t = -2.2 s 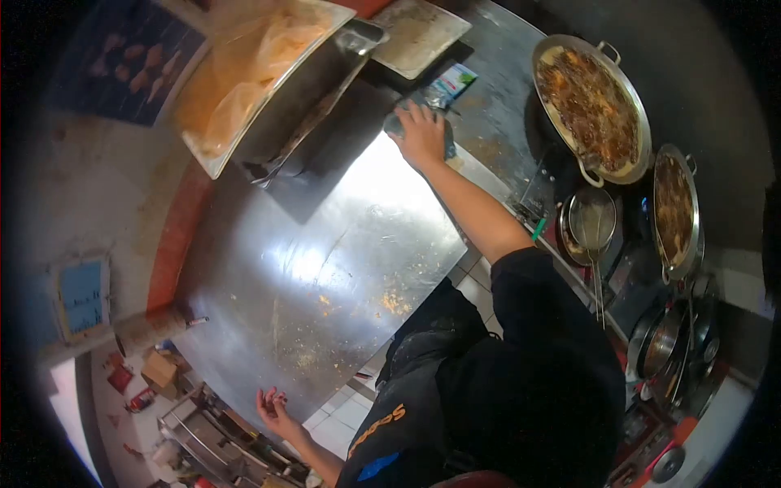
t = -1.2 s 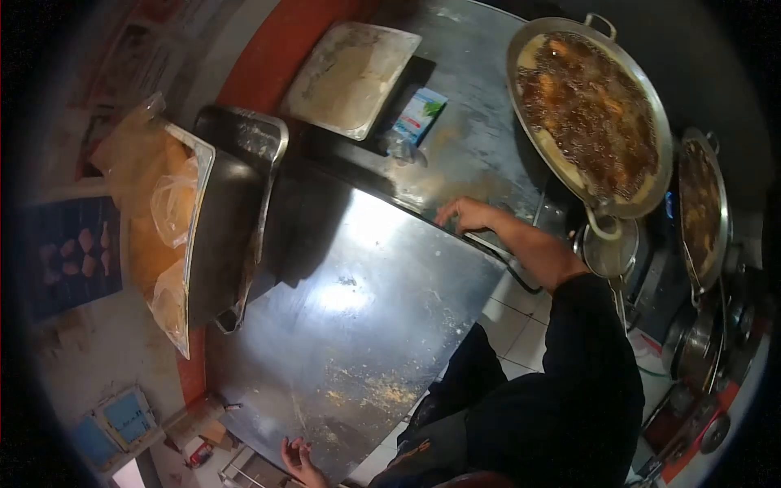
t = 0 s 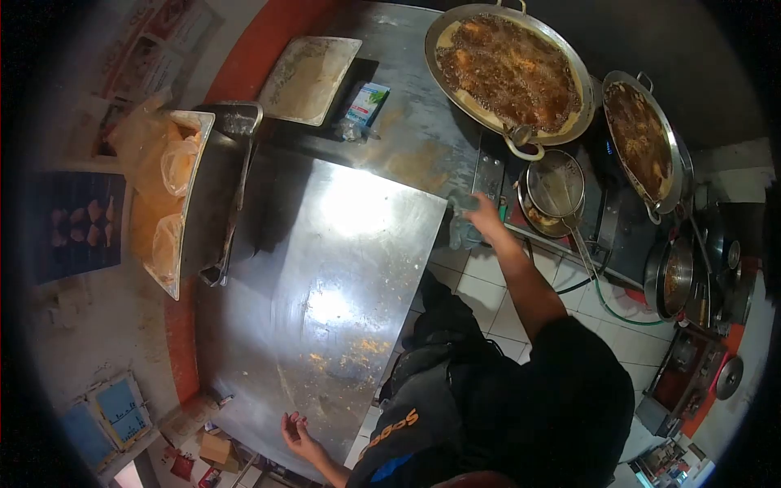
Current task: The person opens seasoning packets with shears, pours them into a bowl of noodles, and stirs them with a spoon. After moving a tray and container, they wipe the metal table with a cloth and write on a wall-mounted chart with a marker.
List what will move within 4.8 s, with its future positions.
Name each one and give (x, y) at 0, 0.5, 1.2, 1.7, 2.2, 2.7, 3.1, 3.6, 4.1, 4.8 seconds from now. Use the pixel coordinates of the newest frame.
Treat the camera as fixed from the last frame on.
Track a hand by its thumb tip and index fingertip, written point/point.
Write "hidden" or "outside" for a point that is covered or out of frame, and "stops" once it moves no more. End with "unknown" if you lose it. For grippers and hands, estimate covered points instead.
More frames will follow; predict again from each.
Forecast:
dark green cloth: (463, 223) (485, 196) (370, 285) (337, 374) (305, 478) (292, 412) (345, 239) (269, 459) (327, 312) (210, 324)
left hand: (298, 422)/(285, 415) (295, 428)/(280, 422) (337, 485)/(328, 483) outside outside outside/(398, 487) (418, 484)/(414, 480) (401, 483)/(398, 480) (269, 438)/(268, 439) (232, 421)/(234, 420)
right hand: (465, 211)/(470, 197) (478, 219)/(481, 203) (354, 281)/(352, 248) (341, 377)/(323, 363) (307, 474)/(300, 470) (285, 408)/(286, 399) (339, 251)/(345, 219) (280, 457)/(270, 454) (324, 331)/(330, 309) (216, 320)/(203, 307)

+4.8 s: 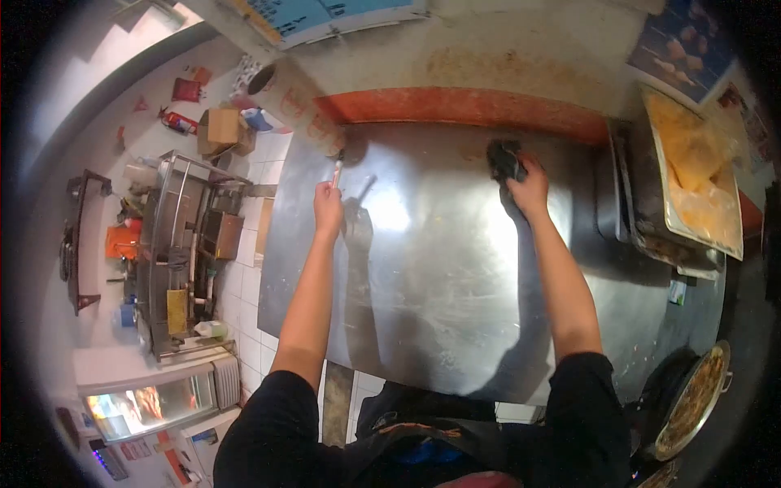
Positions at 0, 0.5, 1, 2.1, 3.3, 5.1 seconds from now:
dark green cloth: (505, 163) (492, 135) (280, 152) (427, 245) (310, 307) (651, 287)
printed cardboard tube: (297, 111) (299, 114) (185, 266) (241, 355) (247, 374) (235, 351)
white marker pen: (337, 174) (275, 85) (156, 285) (218, 361) (229, 379) hidden
left hand: (332, 190)/(332, 190) (271, 104)/(256, 96) (165, 283)/(157, 276) (223, 363)/(218, 364) (234, 381)/(229, 386) (195, 356)/(184, 352)
right hand: (517, 176)/(529, 155) (478, 146)/(499, 135) (288, 156)/(293, 143) (409, 258)/(428, 240) (298, 315)/(300, 302) (645, 296)/(658, 289)

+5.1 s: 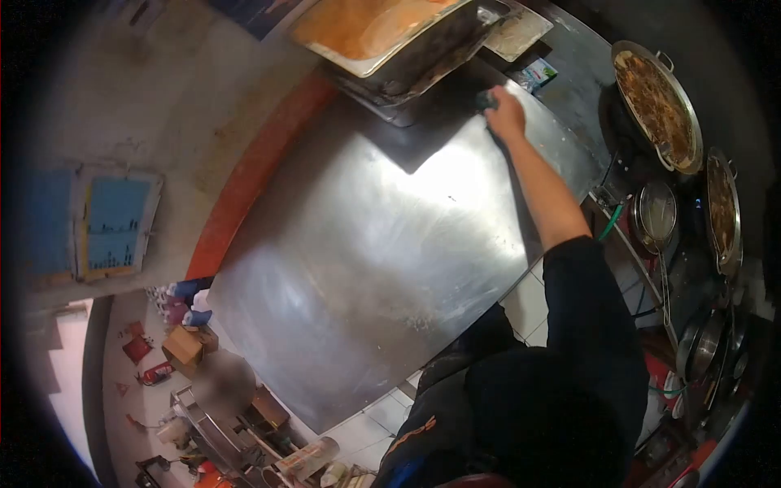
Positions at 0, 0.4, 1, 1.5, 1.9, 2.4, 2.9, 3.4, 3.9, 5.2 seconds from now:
dark green cloth: (486, 101) (566, 173) (470, 230) (425, 314) (562, 174) (307, 398) (357, 246) (277, 429) (358, 223) (246, 339)
printed cardboard tube: (307, 460) (272, 433) (268, 304) (288, 241) (269, 257) (218, 419) outside outside outside (276, 483)
white marker pen: hidden hidden (224, 342) (235, 261) (231, 269) (209, 455) outside outside hidden outside
left hand: (285, 485)/outside (263, 466)/(248, 467) (233, 345)/(221, 332) (250, 267)/(239, 258) (238, 290)/(232, 275) (214, 452)/(204, 446) outside outside outside outside
right hand: (491, 111)/(493, 95) (556, 187)/(568, 178) (498, 242)/(487, 220) (445, 319)/(431, 311) (560, 199)/(574, 178) (318, 409)/(313, 402) (333, 289)/(333, 274) (278, 425)/(267, 417) (323, 270)/(325, 258) (239, 347)/(236, 336)

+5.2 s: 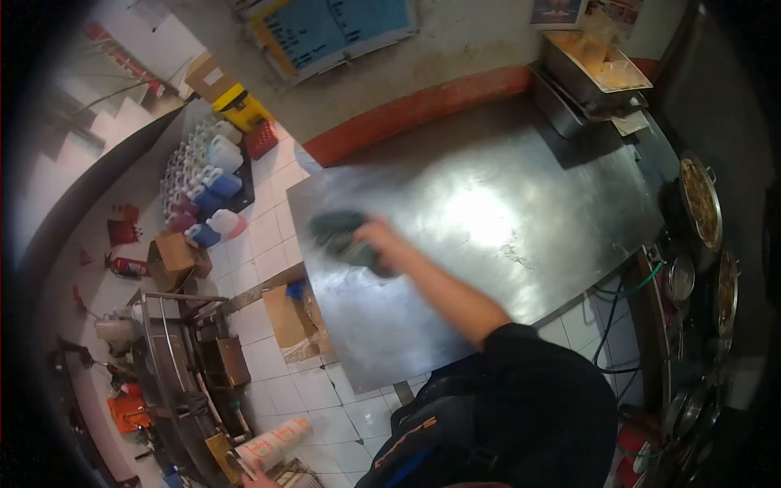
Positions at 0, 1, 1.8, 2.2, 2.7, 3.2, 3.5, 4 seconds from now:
dark green cloth: (348, 239) (297, 361) (497, 119) (497, 119) (497, 119) (497, 119) (497, 119) hidden
printed cardboard tube: (271, 447) (271, 429) (335, 158) (322, 155) stops
white marker pen: (245, 467) hidden (327, 136) (312, 125) (441, 234) (464, 257) (480, 185) outside
black marker cap: hidden hidden hidden hidden hidden (433, 283) (403, 287) (393, 275)
left hand: (255, 461)/(246, 465) (281, 463)/(253, 455) (316, 150)/(309, 148) (313, 142)/(298, 134) (436, 244)/(425, 234) (430, 289)/(429, 287) (407, 286)/(413, 295) (396, 280)/(391, 282)
right hand: (358, 234)/(353, 224) (294, 350)/(282, 340) (573, 245)/(568, 234) (566, 256)/(562, 248) (438, 247)/(432, 220) (451, 261)/(444, 267) (454, 196)/(438, 182) outside

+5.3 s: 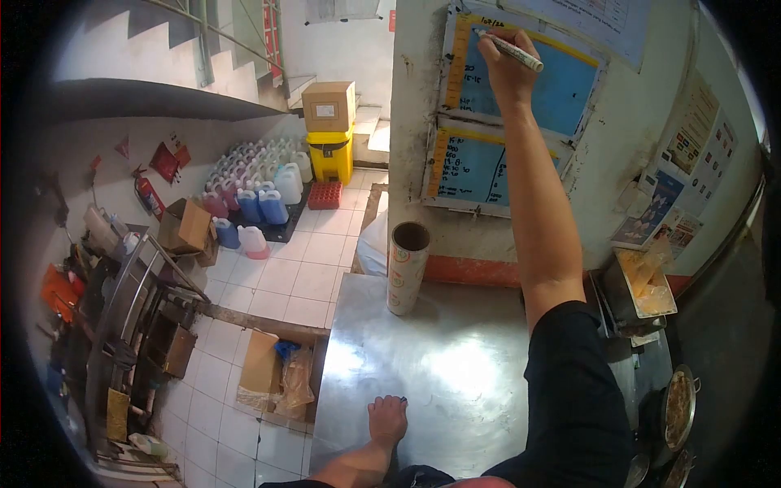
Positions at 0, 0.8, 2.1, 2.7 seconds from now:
white marker pen: (510, 50) (538, 65) (512, 124) (507, 126)
right hand: (485, 38)/(491, 34) (512, 47)/(517, 45) (489, 112)/(495, 111) (483, 115)/(491, 113)

